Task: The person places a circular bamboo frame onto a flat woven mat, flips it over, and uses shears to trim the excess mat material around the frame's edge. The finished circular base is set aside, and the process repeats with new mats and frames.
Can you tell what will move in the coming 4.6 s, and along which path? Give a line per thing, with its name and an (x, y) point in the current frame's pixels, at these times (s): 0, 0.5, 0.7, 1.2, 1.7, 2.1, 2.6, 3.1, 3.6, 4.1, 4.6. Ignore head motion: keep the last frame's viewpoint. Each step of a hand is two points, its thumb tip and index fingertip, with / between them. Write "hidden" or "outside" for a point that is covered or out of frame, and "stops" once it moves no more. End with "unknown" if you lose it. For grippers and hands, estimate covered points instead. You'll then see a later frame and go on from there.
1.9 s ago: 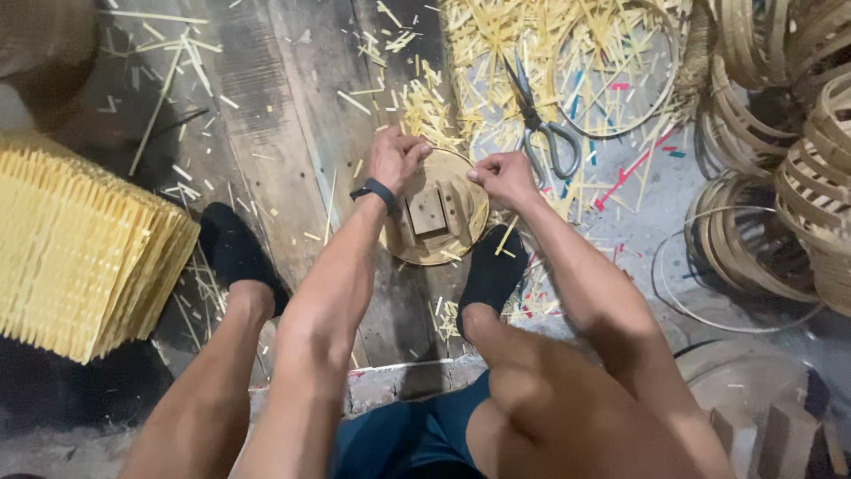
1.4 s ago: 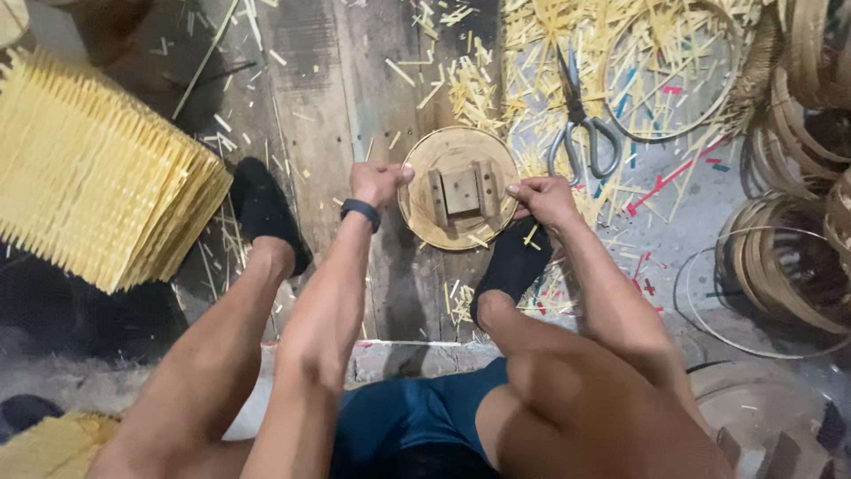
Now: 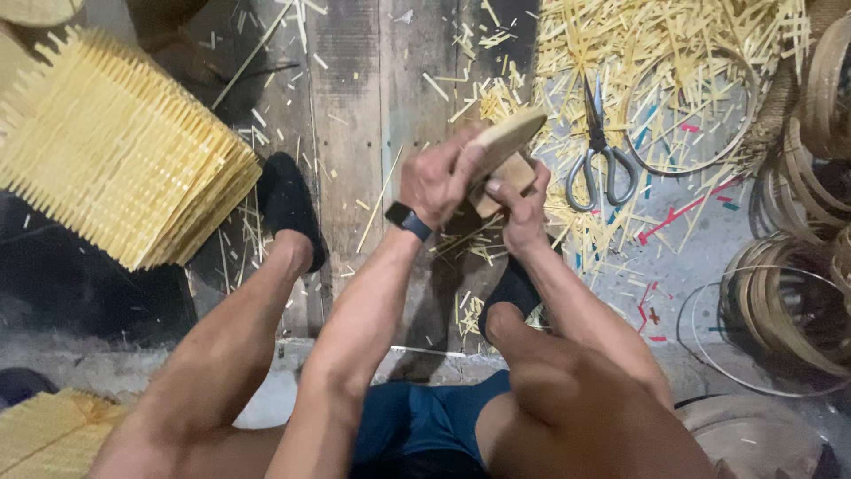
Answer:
round wooden mold with block handle: (503, 153) (538, 199) (533, 196) (441, 169) (440, 162) (438, 161) hidden hidden hidden hidden hidden
round woven bamboo base: (449, 162) (433, 174) outside hidden hidden hidden hidden hidden hidden hidden hidden
woven bamboo mat: (109, 146) (109, 146) (109, 146) (109, 146) (102, 153) (61, 181) (443, 155) (434, 154) (430, 160) stops
thin bamboo ring: (690, 109) (690, 109) (690, 109) (690, 109) (690, 109) (690, 109) (690, 109) (690, 109) (626, 95) (487, 161) (467, 173)
left hand: (472, 146)/(477, 126) (382, 184)/(388, 181) (367, 96)/(370, 95) (365, 141)/(348, 122) (187, 185)/(146, 169) (122, 128)/(123, 114) (401, 198)/(379, 166) (373, 174)/(365, 160) (366, 125)/(353, 109) (365, 132)/(387, 145) (351, 148)/(360, 188)
right hand: (498, 186)/(524, 160) (556, 221)/(565, 173) (555, 218)/(553, 177) (506, 181)/(487, 176) (498, 194)/(488, 198) (524, 187)/(513, 185) (498, 173)/(503, 166) (607, 136)/(613, 134) (634, 163)/(623, 158) (637, 158)/(605, 149) (590, 94)/(579, 151)

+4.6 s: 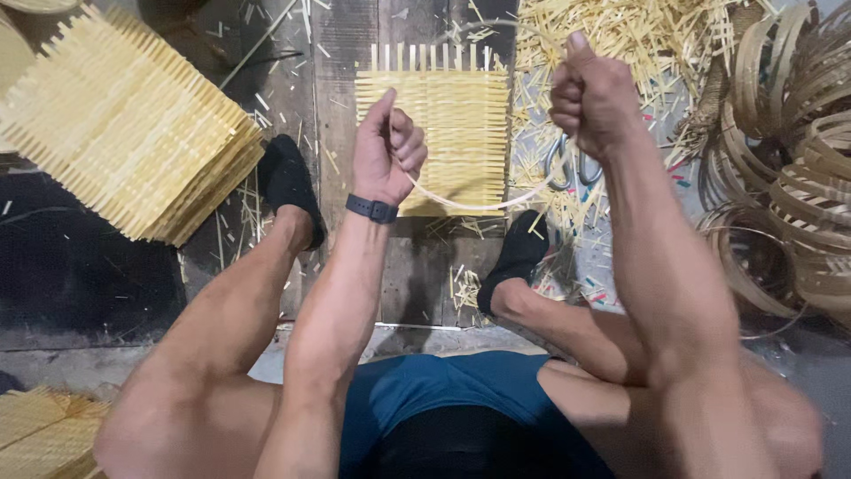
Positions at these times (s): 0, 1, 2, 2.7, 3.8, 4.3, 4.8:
woven bamboo mat: (436, 133) (436, 133) (436, 133) (466, 118) (439, 148) (449, 154) (440, 155)
thin bamboo ring: (481, 116) (431, 145) (437, 144) (458, 141) (437, 151) (447, 154) (439, 155)
left hand: (383, 94)/(390, 129) (372, 149)/(366, 142) (381, 151)/(372, 146) (442, 70)/(438, 69) (438, 79)/(426, 91) (406, 99)/(389, 80) (383, 130)/(384, 133)
right hand: (582, 34)/(573, 84) (488, 138)/(491, 132) (496, 134)/(500, 130) (423, 195)/(423, 147) (476, 90)/(473, 110) (412, 87)/(423, 93) (407, 87)/(427, 97)

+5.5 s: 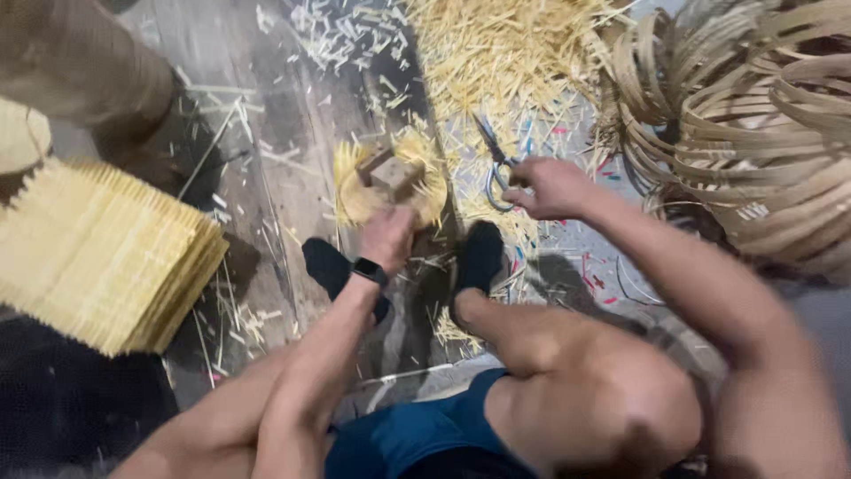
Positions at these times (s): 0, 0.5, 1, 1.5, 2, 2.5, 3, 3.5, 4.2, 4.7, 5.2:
round wooden mold with block handle: (390, 180) (400, 209) (393, 179) (412, 189) (409, 191) (406, 193) (412, 199) (413, 200) (411, 212) stops
woven bamboo mat: (390, 186) (400, 209) (394, 175) (410, 186) (410, 188) (407, 193) (413, 196) (411, 200) (409, 212) stops
thin bamboo ring: (394, 210) (404, 207) (396, 179) (411, 191) (409, 193) (406, 197) (412, 201) (411, 204) (409, 212) stops
large metal shears: (501, 162) (501, 162) (501, 162) (512, 159) (515, 188) (487, 207) (471, 189) (477, 195) (463, 194) (467, 191) (471, 199)
left hand: (407, 225)/(409, 218) (347, 241)/(349, 221) (315, 207)/(307, 190) (438, 209)/(383, 170) (426, 216)/(390, 168) (428, 190)/(392, 173) (440, 197)/(402, 172) (441, 218)/(419, 180) (431, 241)/(430, 198) (426, 238)/(402, 181) (418, 246)/(410, 185)
right hand: (505, 198)/(514, 183) (405, 243)/(369, 191) (400, 218)/(385, 158) (500, 171)/(525, 156) (517, 227)/(533, 206) (486, 230)/(506, 214) (482, 214)/(497, 192) (492, 208)/(504, 198) (471, 205)/(481, 189) (482, 211)/(500, 205) (489, 213)/(499, 207)

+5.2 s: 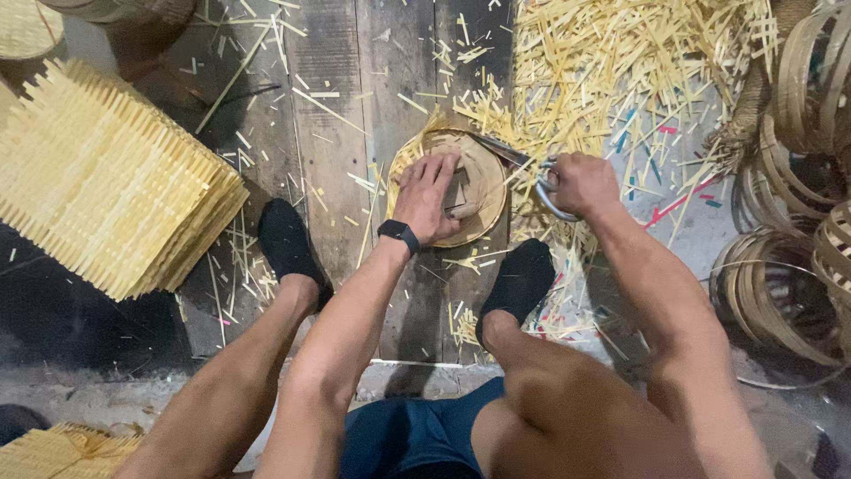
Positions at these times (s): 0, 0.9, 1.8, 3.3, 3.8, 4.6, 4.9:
round wooden mold with block handle: (453, 189) (451, 186) (446, 189) (449, 203) (443, 206) (461, 216) (461, 216)
thin bamboo ring: (448, 188) (446, 186) (442, 189) (445, 201) (439, 204) (459, 213) (462, 216)
large metal shears: (529, 165) (528, 166) (520, 161) (522, 174) (501, 166) (630, 136) (630, 136)
left hand: (455, 224)/(456, 153) (449, 218)/(430, 151) (470, 211)/(417, 150) (440, 234)/(473, 178) (443, 243)/(476, 184) (441, 169)/(437, 161) (444, 170)/(436, 163)
right hand: (546, 184)/(561, 176) (540, 184)/(566, 172) (528, 184)/(551, 166) (543, 177)/(547, 158) (521, 180)/(530, 163) (510, 194)/(514, 189) (506, 192)/(516, 196)

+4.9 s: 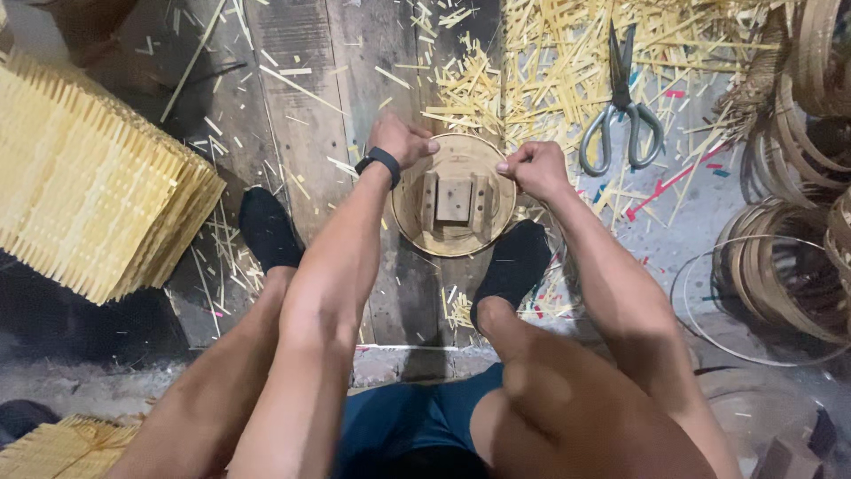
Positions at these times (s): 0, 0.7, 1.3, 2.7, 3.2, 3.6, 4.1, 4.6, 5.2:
round wooden mold with block handle: (453, 197) (457, 189) (446, 163) (546, 171) (484, 170) (440, 155) (441, 148) hidden hidden
thin bamboo ring: (453, 196) (457, 187) (446, 163) (425, 185) hidden hidden hidden hidden hidden
woven bamboo mat: (80, 176) (80, 176) (80, 176) (80, 176) (80, 176) (80, 176) (2, 173) (428, 153) (432, 146)
left hand: (432, 147)/(423, 139) (404, 194)/(398, 193) (419, 202)/(419, 202) (375, 182)/(375, 170) (442, 158)/(450, 157) (234, 160)/(195, 122) (55, 168)/(51, 171) (444, 250)/(451, 232) (368, 175)/(357, 171)
right hand: (500, 167)/(510, 171) (508, 183)/(513, 188) (493, 186)/(490, 193) (572, 187)/(553, 164) (542, 172)/(505, 156) (501, 162)/(483, 161) (517, 168)/(501, 178) (502, 166)/(502, 162) (511, 165)/(518, 155)

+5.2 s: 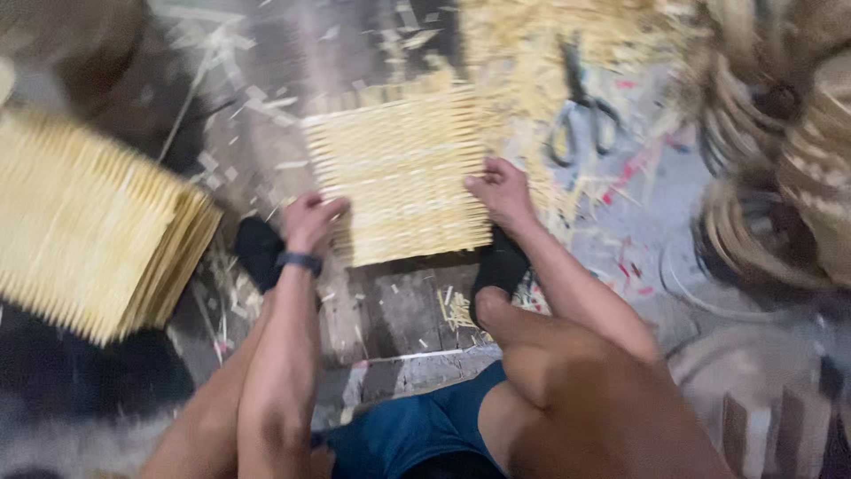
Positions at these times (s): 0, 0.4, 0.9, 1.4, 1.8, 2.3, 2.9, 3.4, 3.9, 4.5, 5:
woven bamboo mat: (399, 173) (383, 168) (372, 174) (375, 173) (374, 176) (388, 179) stops
thin bamboo ring: hidden hidden hidden hidden hidden (665, 83) (396, 189) (374, 198) (388, 183) (396, 181) (401, 181)
left hand: (342, 206)/(332, 203) (329, 201)/(315, 196) (320, 202)/(312, 199) (322, 201)/(314, 198) (320, 202)/(311, 199) (321, 172)/(264, 147) (284, 154)/(311, 172) (279, 168)/(290, 190) (325, 198)/(320, 186) (332, 192)/(324, 184) (340, 197)/(332, 192)
right hand: (473, 181)/(478, 171) (648, 145)/(701, 99) (670, 165)/(694, 140) (566, 179)/(564, 167) (558, 173)/(563, 170) (615, 142)/(617, 140) (491, 142)/(483, 139) (433, 141)/(451, 161) (448, 165)/(452, 158) (457, 167)/(462, 158) (461, 171)/(466, 161)

